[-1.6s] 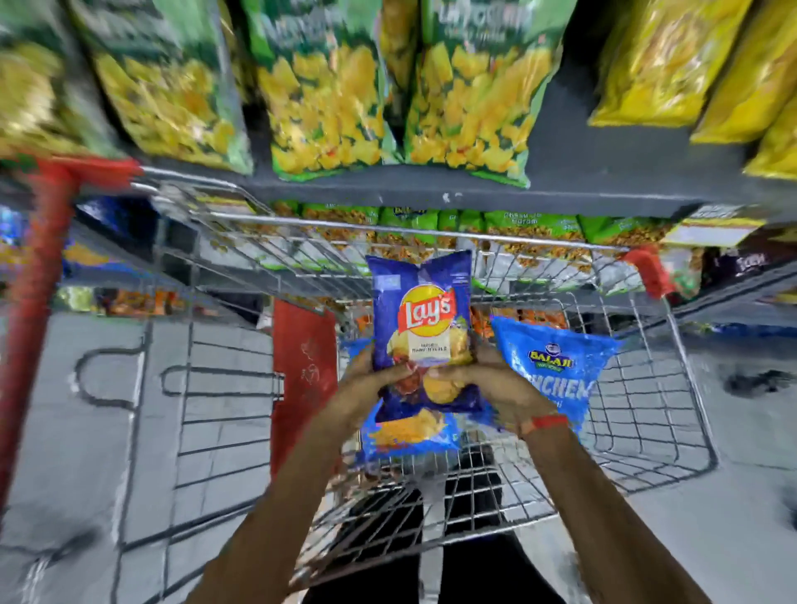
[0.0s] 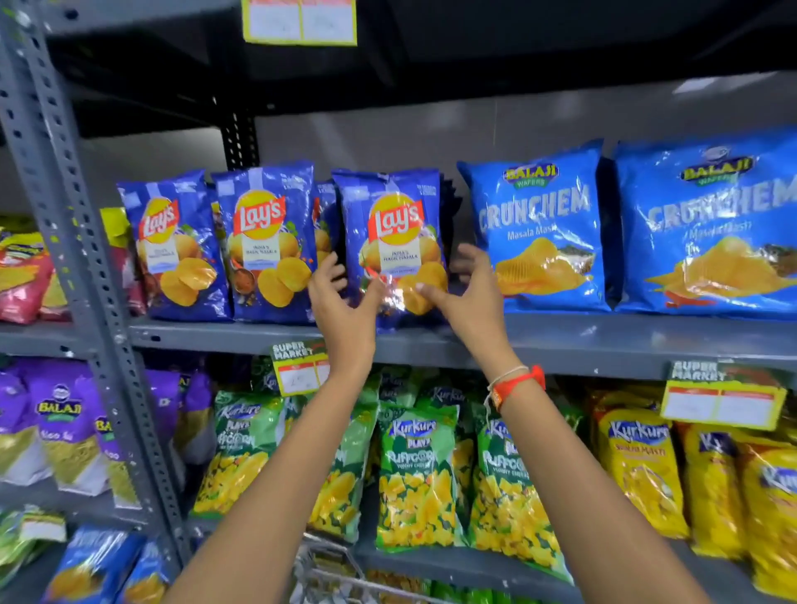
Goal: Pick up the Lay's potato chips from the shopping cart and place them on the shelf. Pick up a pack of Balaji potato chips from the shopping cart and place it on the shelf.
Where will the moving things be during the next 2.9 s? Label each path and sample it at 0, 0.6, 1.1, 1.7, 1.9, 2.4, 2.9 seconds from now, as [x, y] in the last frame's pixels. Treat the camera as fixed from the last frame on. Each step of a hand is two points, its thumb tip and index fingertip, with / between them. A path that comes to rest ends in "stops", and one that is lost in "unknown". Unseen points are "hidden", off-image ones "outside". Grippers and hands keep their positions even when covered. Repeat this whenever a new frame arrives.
blue Balaji Crunchem chips bag: outside outside outside outside outside [505, 579] [600, 290]
left hand: [382, 277]/[337, 254] outside outside outside outside outside/[469, 581] [537, 293]/[507, 273]
right hand: [412, 288]/[454, 251] outside outside outside outside outside/[525, 574] [600, 314]/[612, 284]

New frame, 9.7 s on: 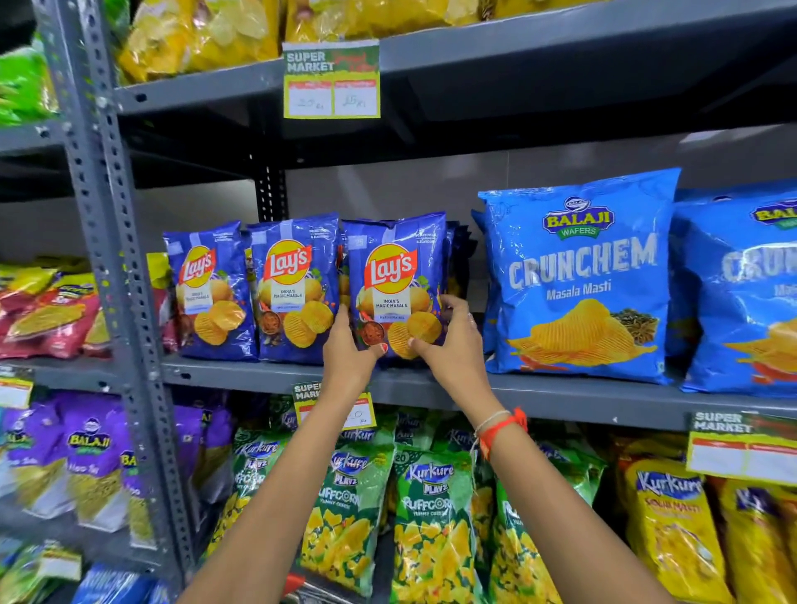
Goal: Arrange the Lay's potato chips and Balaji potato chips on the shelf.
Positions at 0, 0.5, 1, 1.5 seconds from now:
blue Balaji Crunchem chips bag: [579, 279] [583, 278] [559, 275] [590, 274]
left hand: [386, 347]/[346, 304] [561, 340]/[498, 284] [533, 360]/[491, 301] [647, 313]/[612, 259]
right hand: [410, 340]/[440, 296] [603, 328]/[669, 277] [580, 347]/[630, 298] [796, 281]/outside

